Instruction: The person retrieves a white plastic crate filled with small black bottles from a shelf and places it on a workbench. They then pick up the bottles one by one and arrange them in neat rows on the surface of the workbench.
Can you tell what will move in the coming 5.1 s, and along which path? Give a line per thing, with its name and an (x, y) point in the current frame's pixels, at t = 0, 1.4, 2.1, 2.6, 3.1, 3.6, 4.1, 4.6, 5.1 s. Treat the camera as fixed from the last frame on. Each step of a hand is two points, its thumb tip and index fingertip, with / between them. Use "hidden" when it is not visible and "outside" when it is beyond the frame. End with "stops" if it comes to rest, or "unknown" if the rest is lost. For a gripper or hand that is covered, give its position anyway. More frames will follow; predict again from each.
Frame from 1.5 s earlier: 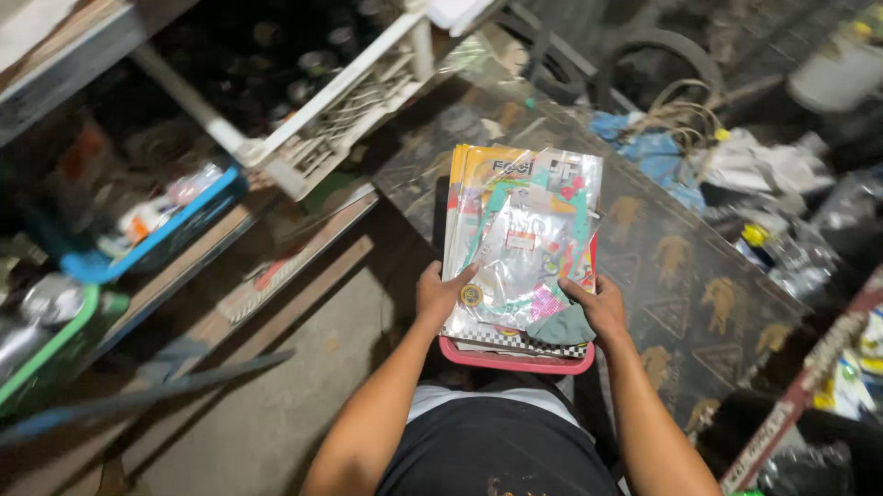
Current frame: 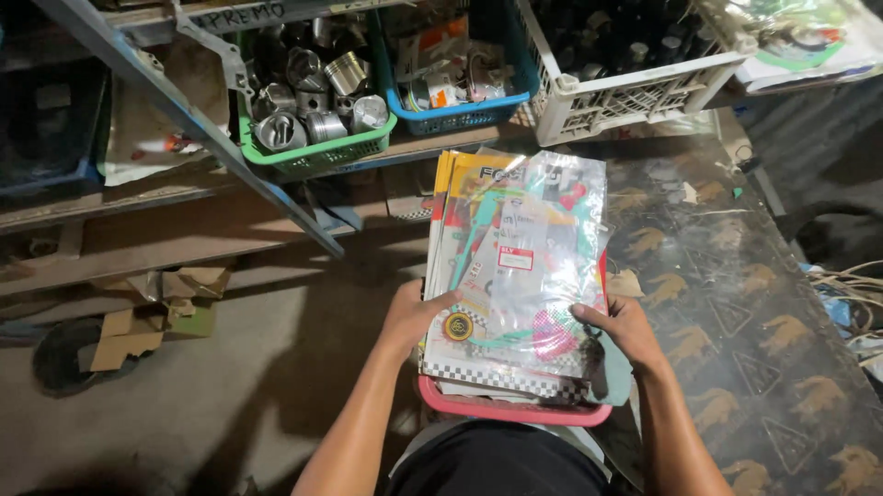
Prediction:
pink basket of gasket packets: (516, 287) outside outside outside outside outside outside outside outside
grey-green cloth rag: (611, 369) (795, 14) outside outside outside outside outside outside outside
left hand: (466, 297)/(454, 300) outside outside outside outside outside outside outside outside
right hand: (568, 311)/(590, 321) outside outside outside outside outside outside outside outside

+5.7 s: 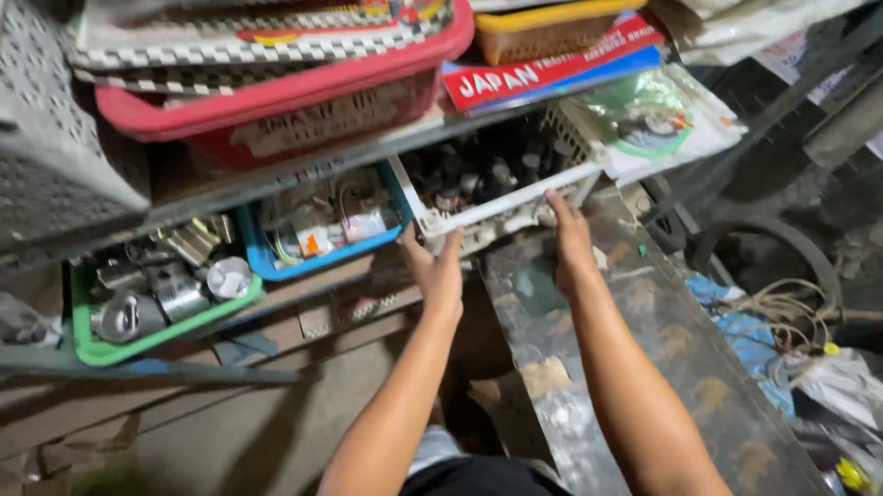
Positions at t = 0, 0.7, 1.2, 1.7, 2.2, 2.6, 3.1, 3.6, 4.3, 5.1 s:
grey-green cloth rag: (546, 282) (534, 295) (543, 314) (636, 271) (652, 271) (648, 312) (664, 404) outside hidden hidden
white plastic crate of bottles: (494, 176) (515, 198) (508, 190) (521, 220) (526, 230) (530, 236) (544, 265) (539, 351) outside outside
left hand: (462, 232)/(415, 223) (477, 242)/(436, 235) (466, 251)/(430, 241) (444, 241)/(428, 250) (439, 235)/(430, 246) (435, 252)/(421, 274) (448, 282)/(430, 304) (442, 335)/(417, 343) (604, 487)/(576, 471) (633, 479)/(601, 470)
right hand: (544, 185)/(551, 197) (539, 214)/(544, 234) (542, 225)/(545, 258) (638, 189)/(651, 199) (602, 197)/(612, 210) (613, 236)/(623, 244) (648, 312)/(662, 328) (627, 465)/(637, 491) outside outside

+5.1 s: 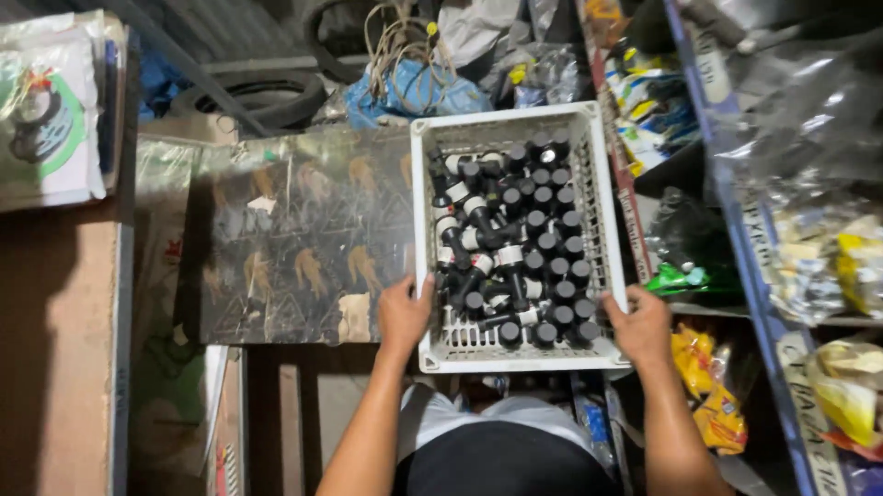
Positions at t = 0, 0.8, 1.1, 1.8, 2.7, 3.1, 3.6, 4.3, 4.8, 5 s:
grey-green cloth rag: hidden hidden hidden hidden (585, 289) (564, 300) (569, 259) (473, 247) (472, 214) (472, 214)
left hand: (427, 277)/(417, 298) (463, 268)/(460, 247) (465, 266)/(462, 247) (459, 265)/(460, 247) (444, 286)/(457, 255) (441, 284)/(456, 249) (447, 285)/(458, 253) (478, 269)/(472, 258) (469, 254)/(470, 222) (493, 257)/(499, 232)
right hand: (606, 295)/(612, 304) (569, 208)/(572, 195) (548, 160)/(557, 147) (558, 154)/(557, 152) (517, 243)/(525, 240) (537, 301)/(565, 270) (561, 267)/(566, 260) (502, 263)/(524, 233) (538, 293)/(594, 256) (537, 289)/(598, 248)

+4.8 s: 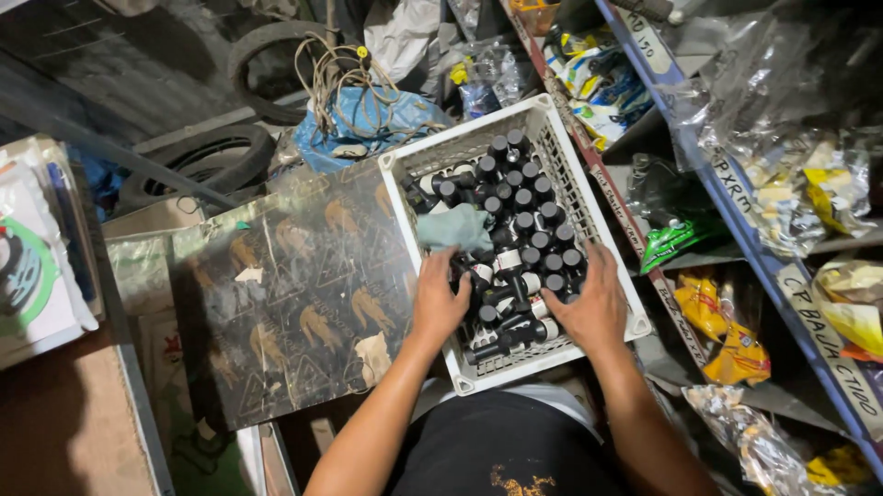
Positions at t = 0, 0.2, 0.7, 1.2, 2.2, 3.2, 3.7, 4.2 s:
small black bottle: hidden hidden hidden hidden hidden (387, 297) (279, 318) (279, 309)
small black bottle: hidden hidden hidden hidden hidden (471, 276) (325, 291) (320, 294)
left hand: (468, 277)/(460, 246) (493, 275)/(491, 250) (533, 278)/(559, 224) (545, 275)/(555, 227) (572, 289)/(571, 271) (437, 285)/(420, 260) (330, 308)/(314, 289) (328, 314)/(315, 291)
right hand: (544, 294)/(587, 244) (542, 289)/(588, 236) (552, 276)/(577, 235) (560, 295)/(570, 257) (612, 332)/(601, 282) (479, 261)/(492, 246) (336, 301)/(339, 277) (338, 308)/(329, 281)

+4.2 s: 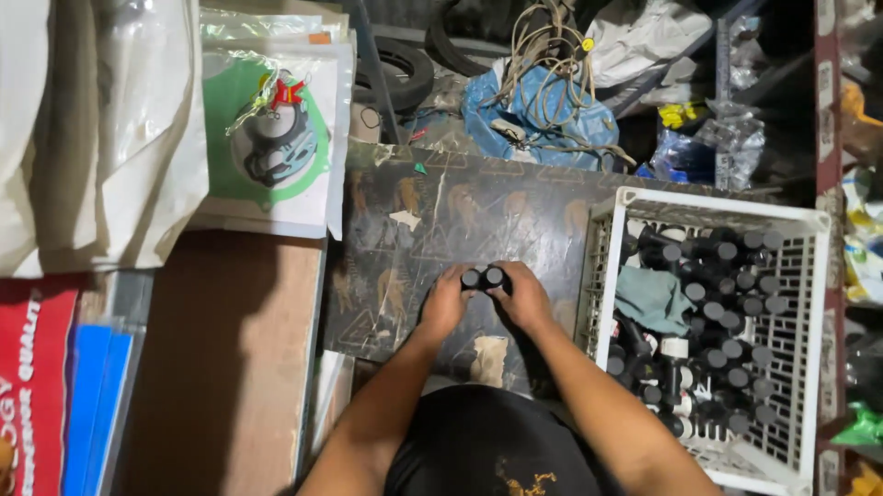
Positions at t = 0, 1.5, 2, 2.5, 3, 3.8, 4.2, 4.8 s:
small black bottle: (470, 280) (448, 179) stops
small black bottle: (495, 278) (471, 184) stops
small black bottle: hidden hidden hidden (769, 430) (773, 384) (460, 280) (452, 258) (443, 210)
small black bottle: hidden hidden hidden (775, 407) (810, 367) (485, 282) (477, 257) (466, 208)
left hand: (475, 294)/(474, 265) (573, 269)/(575, 253) (753, 390)/(747, 375) (734, 431)/(715, 411) (755, 396)/(726, 360) (469, 291)/(461, 270) (463, 270)/(451, 254) (448, 229)/(440, 231)
right hand: (488, 294)/(492, 264) (567, 266)/(592, 223) (776, 405)/(790, 389) (763, 419)/(747, 393) (765, 367)/(771, 353) (484, 294)/(481, 268) (477, 272)/(483, 249) (464, 227)/(476, 208)

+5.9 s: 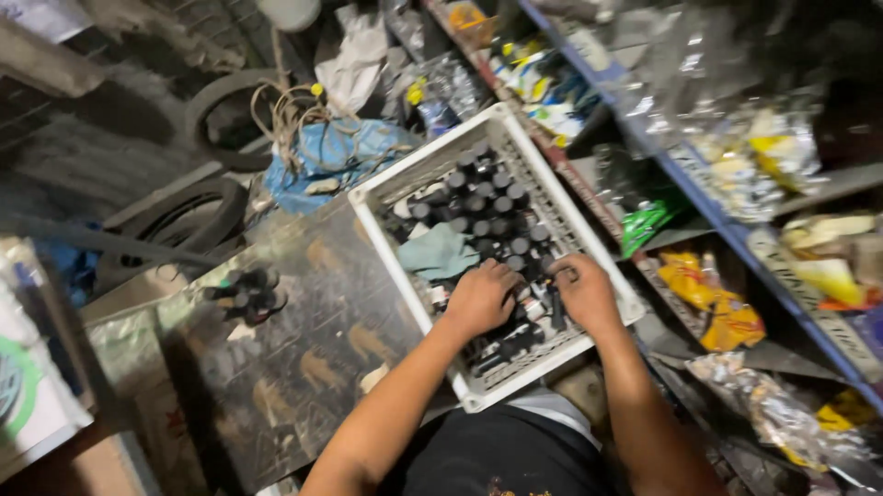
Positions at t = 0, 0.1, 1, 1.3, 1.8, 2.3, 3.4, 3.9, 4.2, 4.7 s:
small black bottle: hidden hidden (527, 296) (496, 291) (298, 389) (296, 405) (250, 362) (256, 345) stops
small black bottle: hidden hidden (559, 285) (535, 293) (356, 323) (310, 380) (289, 343) (285, 333) stops
left hand: (512, 295)/(517, 279) (515, 298)/(520, 276) (506, 299)/(506, 275) (500, 293)/(499, 271) (328, 369)/(319, 364) (337, 391)/(321, 378) (288, 357)/(278, 350) (340, 342)/(336, 346) (424, 275)/(432, 269) (524, 286)/(507, 264)
right hand: (559, 277)/(550, 272) (566, 274)/(555, 276) (576, 305)/(554, 295) (539, 316)/(534, 286) (356, 331)/(374, 319) (327, 385)/(323, 362) (305, 354)/(298, 329) (355, 322)/(349, 310) (442, 288)/(431, 276) (544, 290)/(545, 260)

